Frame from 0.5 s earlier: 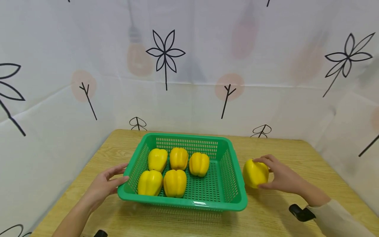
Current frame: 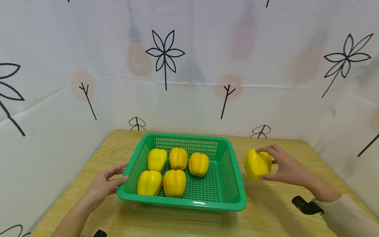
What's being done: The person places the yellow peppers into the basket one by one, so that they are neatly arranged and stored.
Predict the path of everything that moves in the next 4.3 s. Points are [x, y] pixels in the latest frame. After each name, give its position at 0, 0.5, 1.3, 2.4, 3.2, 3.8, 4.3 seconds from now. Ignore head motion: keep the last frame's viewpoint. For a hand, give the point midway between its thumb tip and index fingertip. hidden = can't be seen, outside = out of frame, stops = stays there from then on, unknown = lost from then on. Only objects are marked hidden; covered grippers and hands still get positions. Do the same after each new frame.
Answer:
yellow bell pepper: [258, 164] [251, 159] [231, 159] [200, 168] [198, 184] stops
right hand: [264, 166] [257, 161] [236, 161] [202, 169] [200, 185] [207, 164] [227, 157]

